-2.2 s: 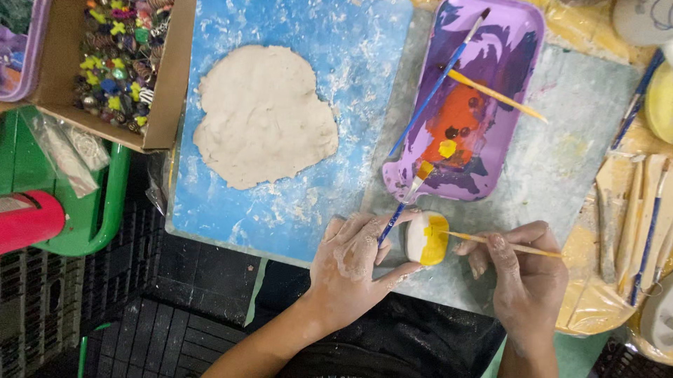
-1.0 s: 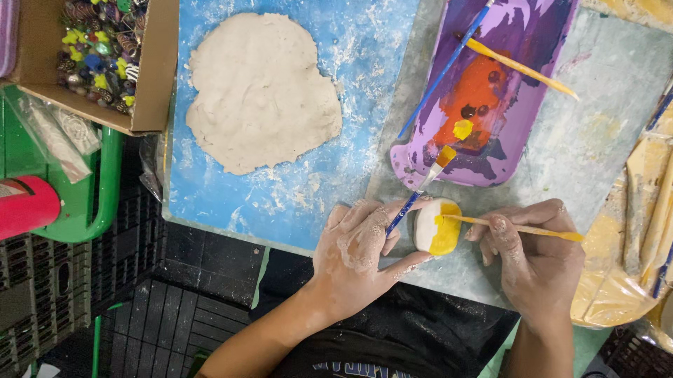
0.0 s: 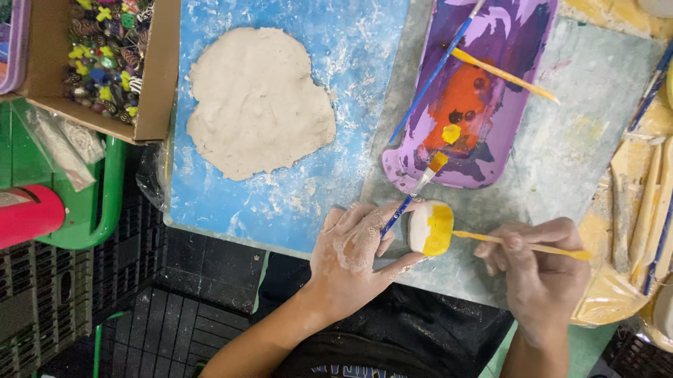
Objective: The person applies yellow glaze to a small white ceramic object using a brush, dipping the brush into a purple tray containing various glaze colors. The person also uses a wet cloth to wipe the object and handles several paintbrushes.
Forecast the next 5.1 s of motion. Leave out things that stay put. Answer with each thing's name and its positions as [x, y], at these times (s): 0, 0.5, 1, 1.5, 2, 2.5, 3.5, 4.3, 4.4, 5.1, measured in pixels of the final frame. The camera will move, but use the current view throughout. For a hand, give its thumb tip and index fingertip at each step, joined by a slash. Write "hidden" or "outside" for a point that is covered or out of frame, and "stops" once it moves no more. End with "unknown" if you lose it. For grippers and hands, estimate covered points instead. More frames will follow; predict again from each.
yellow sculpting tool: [523, 245] [506, 237] [530, 248] [506, 242] [583, 263] [564, 249] [579, 232] stops
blue flat-tipped paintbrush: [400, 211] [402, 210] [404, 211] [402, 210] [394, 215] [417, 265] [479, 302] [494, 318] [485, 316] [574, 278]
left hand: [420, 258]/[401, 196] [422, 256]/[404, 197] [422, 257]/[406, 198] [421, 256]/[407, 195] [418, 266]/[411, 203] [402, 281]/[422, 265] [416, 266]/[382, 259] [417, 265]/[391, 253] [418, 266]/[408, 230] [422, 265]/[398, 241]
right hand: [513, 231]/[518, 243] [493, 226]/[502, 229] [520, 237]/[521, 248] [491, 234]/[499, 237] [576, 266]/[591, 274] [535, 276]/[558, 277] [460, 263]/[469, 261] [465, 271]/[471, 273] [458, 270]/[471, 270] [572, 273]/[538, 277]

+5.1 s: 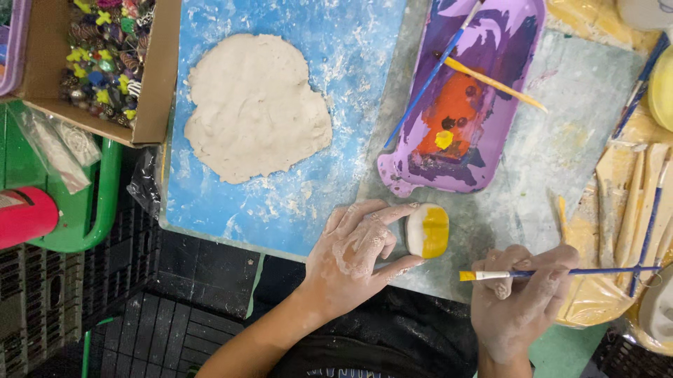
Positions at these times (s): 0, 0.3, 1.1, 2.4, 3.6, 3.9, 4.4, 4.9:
blue flat-tipped paintbrush: [563, 272] [575, 285] outside outside stops
small white and yellow ceramic piece: [427, 231] [428, 235] [437, 258] [435, 216] [430, 214] [433, 214] [441, 214] [438, 212]
thin light-blue paintbrush: [653, 215] [653, 215] [653, 215] [653, 215] outside outside outside outside
left hand: [419, 263]/[395, 240] [420, 265]/[384, 257] [421, 292]/[394, 270] [418, 244]/[390, 241] [410, 242]/[388, 238] [417, 242]/[386, 241] [423, 241]/[396, 241] [419, 241]/[395, 242]
right hand: [561, 267]/[530, 272] [591, 278]/[539, 284] outside outside outside [669, 258]/[666, 250] outside outside

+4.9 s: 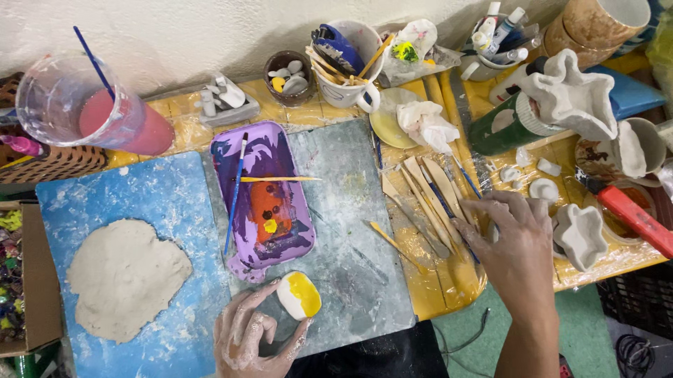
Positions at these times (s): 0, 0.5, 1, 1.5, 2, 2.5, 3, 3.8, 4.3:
dark navy paintbrush: [446, 208] [446, 208] [446, 208] [446, 208] [446, 208] [446, 208] [446, 208] [418, 190] [473, 254]
crumpled white wipe: [428, 126] [413, 124] [452, 110] [462, 105] stops
right hand: [457, 225]/[467, 206] [406, 159]/[405, 128] [414, 155]/[417, 143] [393, 170]/[404, 165] [429, 216]/[437, 207] [491, 143]/[504, 135] [430, 194]/[440, 186] [411, 183]/[429, 180] [444, 215]/[447, 212]

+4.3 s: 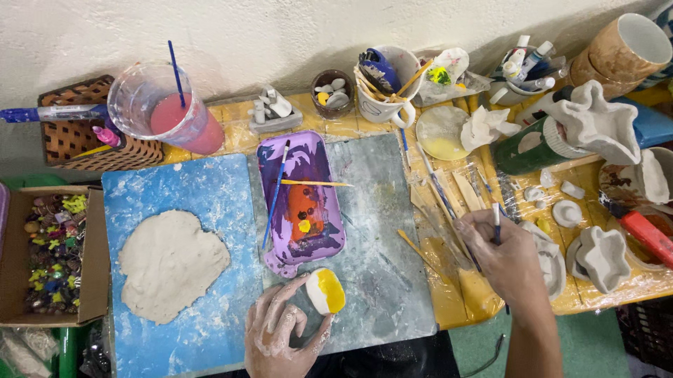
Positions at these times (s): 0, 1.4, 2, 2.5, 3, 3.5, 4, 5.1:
small white and yellow ceramic piece: [325, 291] [320, 306] stops
dark navy paintbrush: [498, 247] hidden outside outside outside outside outside outside
left hand: [325, 321]/[296, 337] [155, 238]/[146, 223] [65, 181]/[16, 167] [74, 188]/[9, 176] [134, 192]/[78, 153] [139, 193]/[85, 145] [143, 193]/[82, 147] [150, 192]/[87, 144]
right hand: [462, 227]/[464, 225] [219, 232]/[231, 204] [79, 57]/[98, 56] [109, 112]/[126, 101] [117, 119]/[125, 104] [113, 121]/[120, 109] [113, 114]/[123, 101] [118, 114]/[125, 102]

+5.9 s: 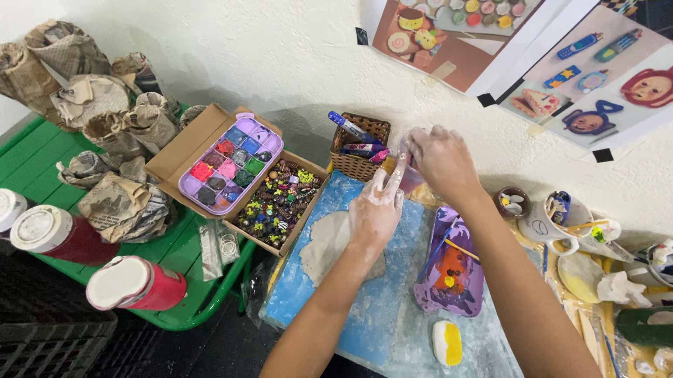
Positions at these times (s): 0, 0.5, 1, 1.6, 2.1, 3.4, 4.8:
blue flat-tipped paintbrush: [445, 134] [445, 134] [419, 138] [392, 135] [413, 150] [413, 149] [412, 157]
right hand: [414, 142]/[419, 142] [423, 159]/[445, 116] [412, 129]/[431, 118] [397, 138]/[403, 133] [406, 142]/[410, 146] [410, 143]/[414, 149] [404, 135]/[408, 140]

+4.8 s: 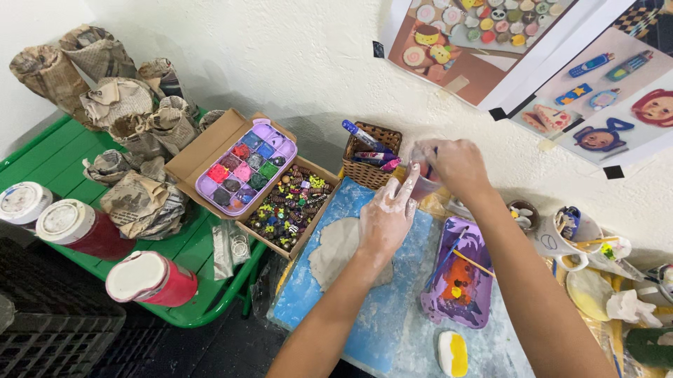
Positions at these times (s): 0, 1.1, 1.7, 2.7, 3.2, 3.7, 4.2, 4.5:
blue flat-tipped paintbrush: [431, 166] [455, 152] [430, 159] [428, 163] [429, 161] [430, 161] [447, 153] [443, 155]
right hand: [417, 145]/[421, 150] [446, 126]/[449, 142] [419, 145]/[420, 154] [418, 145]/[421, 156] [419, 144]/[424, 157] [421, 144]/[423, 153] [439, 137]/[454, 143] [435, 146]/[455, 154]

